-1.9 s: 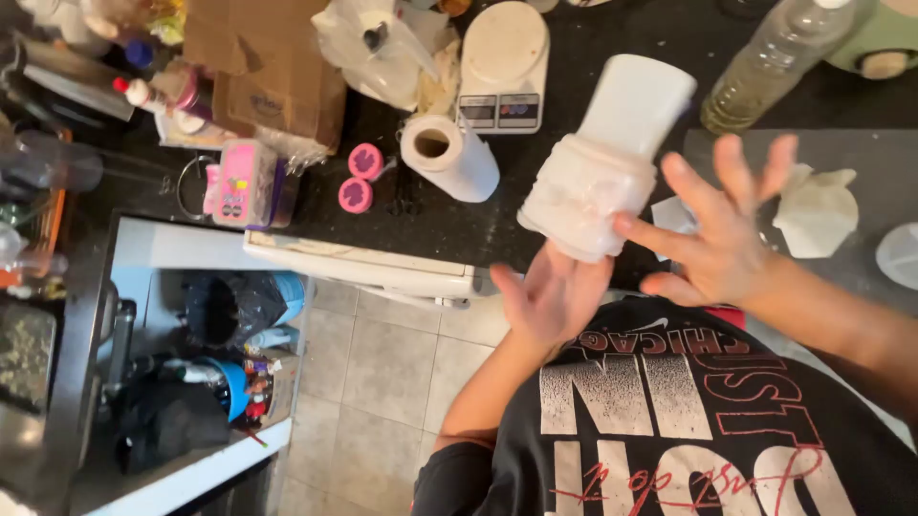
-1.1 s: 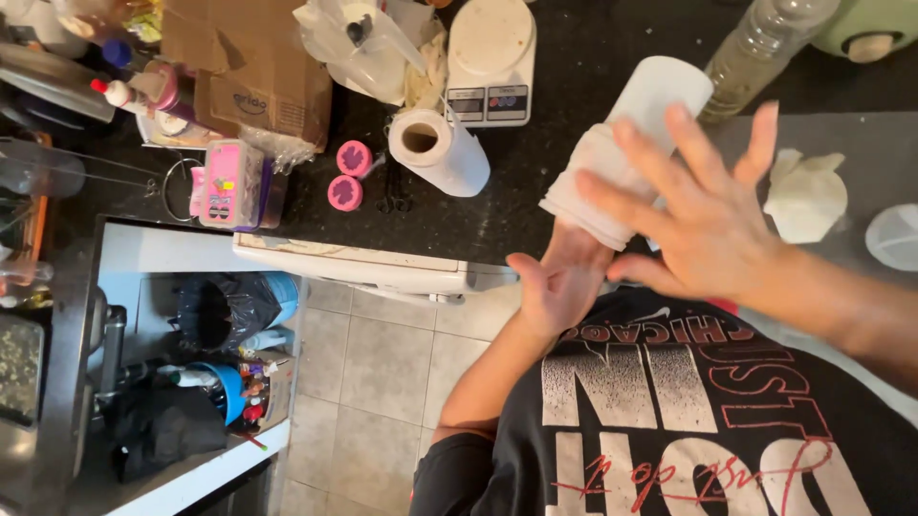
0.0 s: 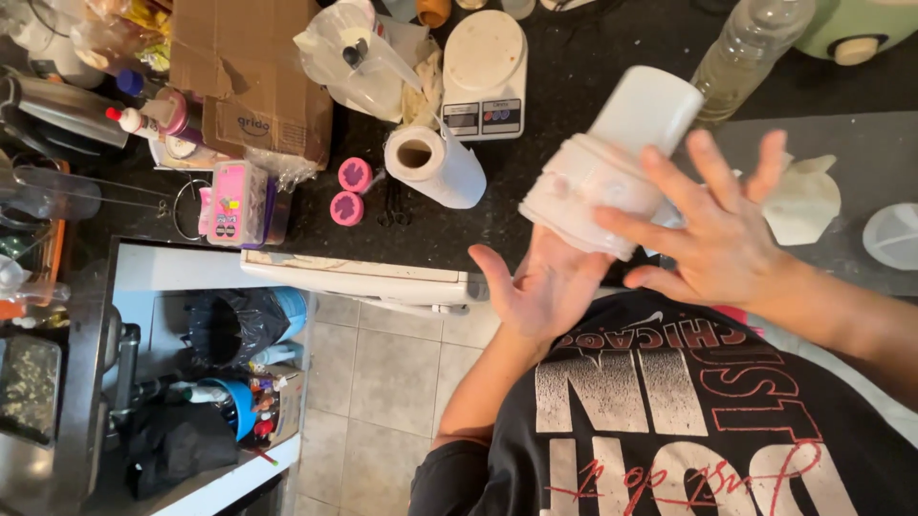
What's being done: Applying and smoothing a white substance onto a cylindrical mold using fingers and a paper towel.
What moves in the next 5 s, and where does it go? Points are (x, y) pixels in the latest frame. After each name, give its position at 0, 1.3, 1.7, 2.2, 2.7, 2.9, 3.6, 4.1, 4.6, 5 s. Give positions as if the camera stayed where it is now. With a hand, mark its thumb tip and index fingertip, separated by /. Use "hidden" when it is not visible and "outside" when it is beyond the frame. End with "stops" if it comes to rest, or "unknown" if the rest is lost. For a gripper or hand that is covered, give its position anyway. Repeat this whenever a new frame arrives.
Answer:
white cylindrical silicone mold: (611, 165) (618, 166) (617, 168) (635, 167) (602, 161) (617, 160) (590, 155) (603, 156) (602, 172) (608, 181)
left hand: (473, 249)/(568, 173) (527, 214)/(600, 171) (542, 220)/(602, 173) (571, 222)/(626, 180) (541, 222)/(589, 164) (553, 221)/(601, 170) (518, 209)/(574, 157) (531, 203)/(596, 155) (512, 204)/(565, 170) (517, 204)/(569, 183)
right hand: (630, 290)/(598, 212) (634, 311)/(605, 223) (633, 287)/(596, 217) (595, 279)/(572, 199) (636, 267)/(611, 173) (595, 267)/(580, 186) (634, 292)/(609, 206) (624, 289)/(588, 205) (718, 246)/(713, 146) (753, 202)/(692, 112)

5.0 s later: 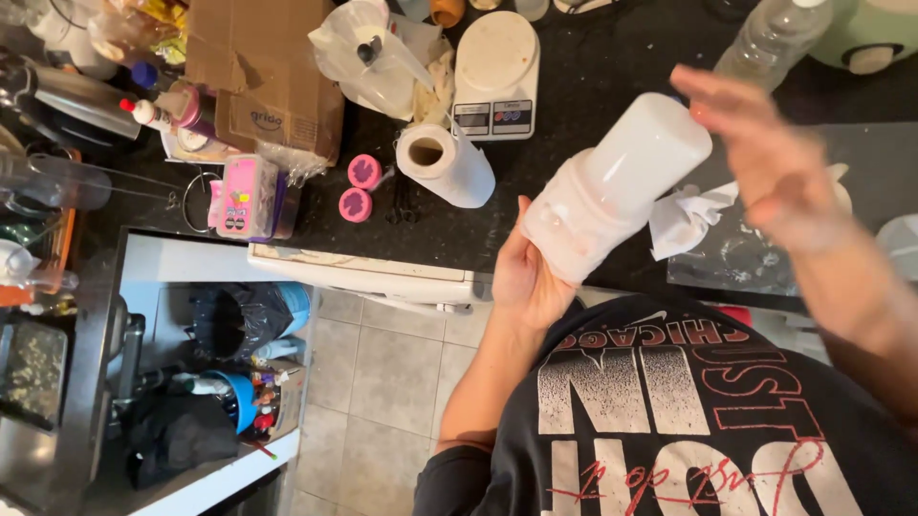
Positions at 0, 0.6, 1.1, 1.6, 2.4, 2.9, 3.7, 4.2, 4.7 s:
white cylindrical silicone mold: (614, 185) (626, 189) (616, 186) (598, 177) (601, 177) (573, 155) (607, 174) (586, 164) (587, 148)
left hand: (523, 205)/(575, 186) (519, 221)/(589, 184) (506, 225)/(602, 183) (481, 227)/(591, 163) (468, 223)/(579, 174) (596, 259)/(565, 186) (565, 248)/(584, 181) (512, 227)/(563, 168) (493, 204)/(579, 148)
right hand: (758, 209)/(701, 118) (734, 157)/(659, 107) (631, 286)/(599, 208) (625, 282)/(593, 210) (641, 293)/(628, 198) (614, 289)/(601, 206) (585, 264)/(568, 199) (606, 268)/(592, 204) (599, 262)/(577, 184)

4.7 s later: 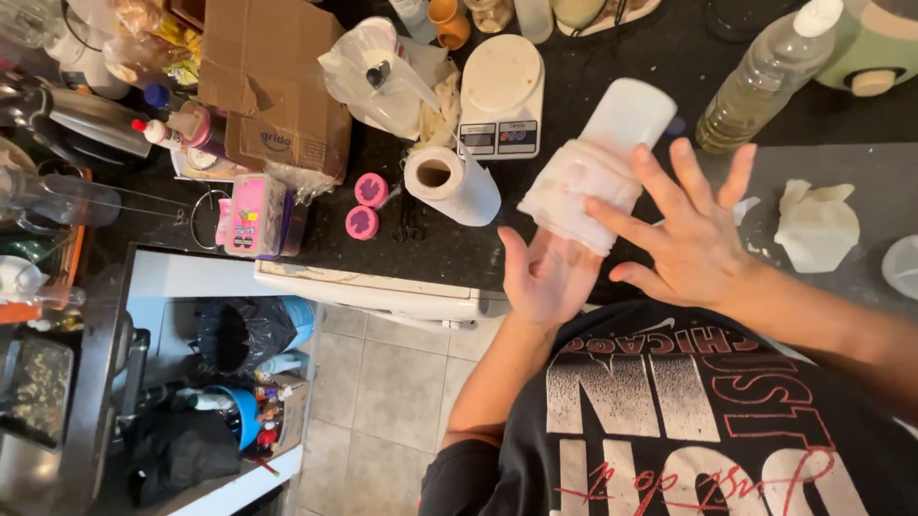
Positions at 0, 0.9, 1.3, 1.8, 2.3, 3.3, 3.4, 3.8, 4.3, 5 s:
white cylindrical silicone mold: (598, 168) (566, 187) (576, 183) (579, 177) (583, 183) (582, 191) (578, 187) (583, 189) (607, 194) (619, 210)
left hand: (504, 223)/(589, 167) (458, 232)/(555, 183) (481, 252)/(583, 209) (458, 232)/(555, 162) (470, 252)/(567, 174) (460, 282)/(568, 191) (476, 288)/(561, 199) (458, 272)/(558, 187) (460, 261)/(589, 173) (483, 242)/(577, 182)
right hand: (611, 280)/(587, 203) (547, 285)/(521, 216) (547, 304)/(525, 233) (626, 319)/(605, 254) (664, 317)/(631, 258) (590, 295)/(594, 190) (600, 304)/(585, 207) (629, 307)/(583, 230) (644, 287)/(619, 194) (720, 241)/(704, 146)

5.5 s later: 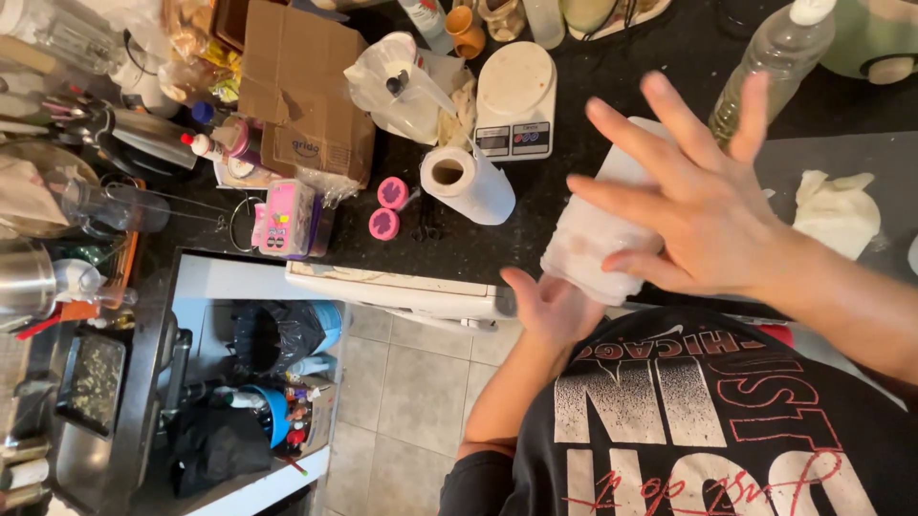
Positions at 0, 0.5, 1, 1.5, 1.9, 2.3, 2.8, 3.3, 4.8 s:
white cylindrical silicone mold: (614, 215) (606, 208) (582, 200) (559, 167) (558, 155) (590, 159) (598, 159) (582, 170) (501, 165)
left hand: (506, 271)/(608, 194) (470, 236)/(595, 172) (453, 230)/(568, 164) (470, 262)/(554, 164) (467, 241)/(547, 154) (469, 205)/(575, 149) (472, 204)/(598, 155) (461, 222)/(564, 181) (410, 251)/(480, 166)
right hand: (599, 269)/(571, 180) (629, 286)/(590, 206) (647, 285)/(609, 214) (618, 276)/(603, 171) (592, 282)/(561, 198) (604, 279)/(559, 193) (601, 306)/(564, 237) (576, 315)/(533, 240) (549, 292)/(527, 211)

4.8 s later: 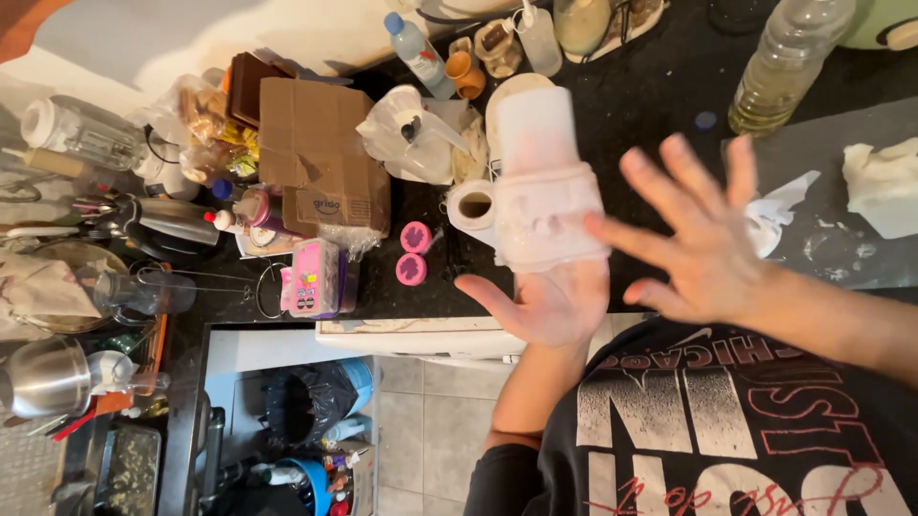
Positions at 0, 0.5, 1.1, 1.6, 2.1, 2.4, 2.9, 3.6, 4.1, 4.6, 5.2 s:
white cylindrical silicone mold: (545, 181) (593, 174) (642, 154) (648, 145) (686, 148) (678, 155) (639, 151) (637, 146) (638, 157) (607, 155) (620, 152)
left hand: (462, 283)/(522, 185) (467, 230)/(572, 161) (637, 267)/(623, 167) (622, 204)/(624, 156) (616, 259)/(645, 160) (590, 265)/(645, 168) (540, 275)/(614, 172) (600, 279)/(647, 176) (509, 262)/(606, 160) (562, 295)/(583, 178) (562, 309)/(598, 185)
right hand: (628, 301)/(589, 218) (638, 300)/(581, 218) (721, 136)/(705, 104) (685, 211)/(654, 138) (681, 237)/(640, 151) (696, 275)/(655, 193) (708, 303)/(653, 229) (622, 272)/(598, 222) (770, 278)/(706, 217) (704, 237)/(652, 128) (678, 262)/(621, 166)

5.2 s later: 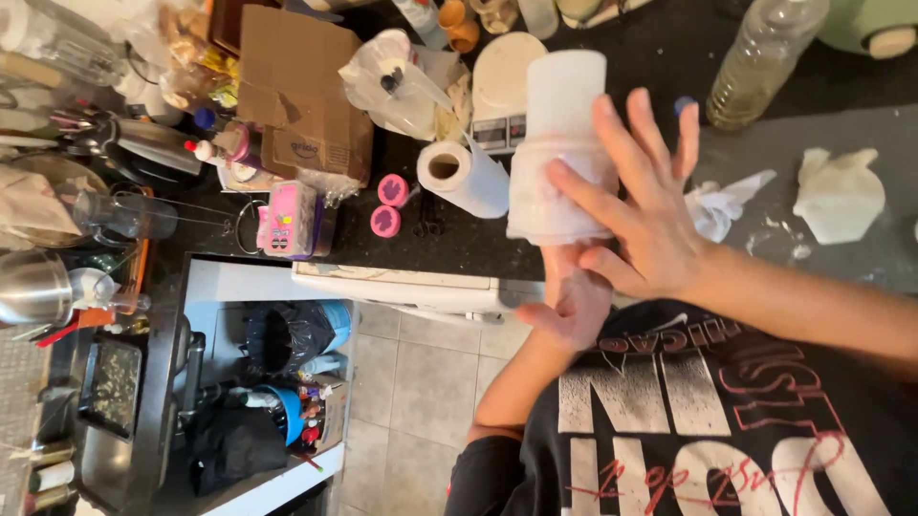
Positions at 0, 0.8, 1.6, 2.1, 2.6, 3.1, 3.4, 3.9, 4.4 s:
white cylindrical silicone mold: (564, 149) (589, 158) (599, 171) (598, 174) (595, 175) (604, 171) (602, 171) (582, 161) (621, 170)
left hand: (489, 291)/(544, 177) (445, 263)/(552, 163) (448, 256)/(562, 167) (438, 236)/(552, 172) (443, 251)/(558, 172) (468, 270)/(573, 176) (475, 269)/(581, 182) (466, 260)/(556, 171) (552, 250)/(584, 194)
right hand: (586, 263)/(554, 166) (636, 287)/(601, 211) (663, 270)/(637, 179) (638, 264)/(636, 185) (625, 271)/(610, 196) (626, 283)/(586, 204) (602, 296)/(570, 224) (618, 305)/(581, 234) (692, 121)/(665, 79)

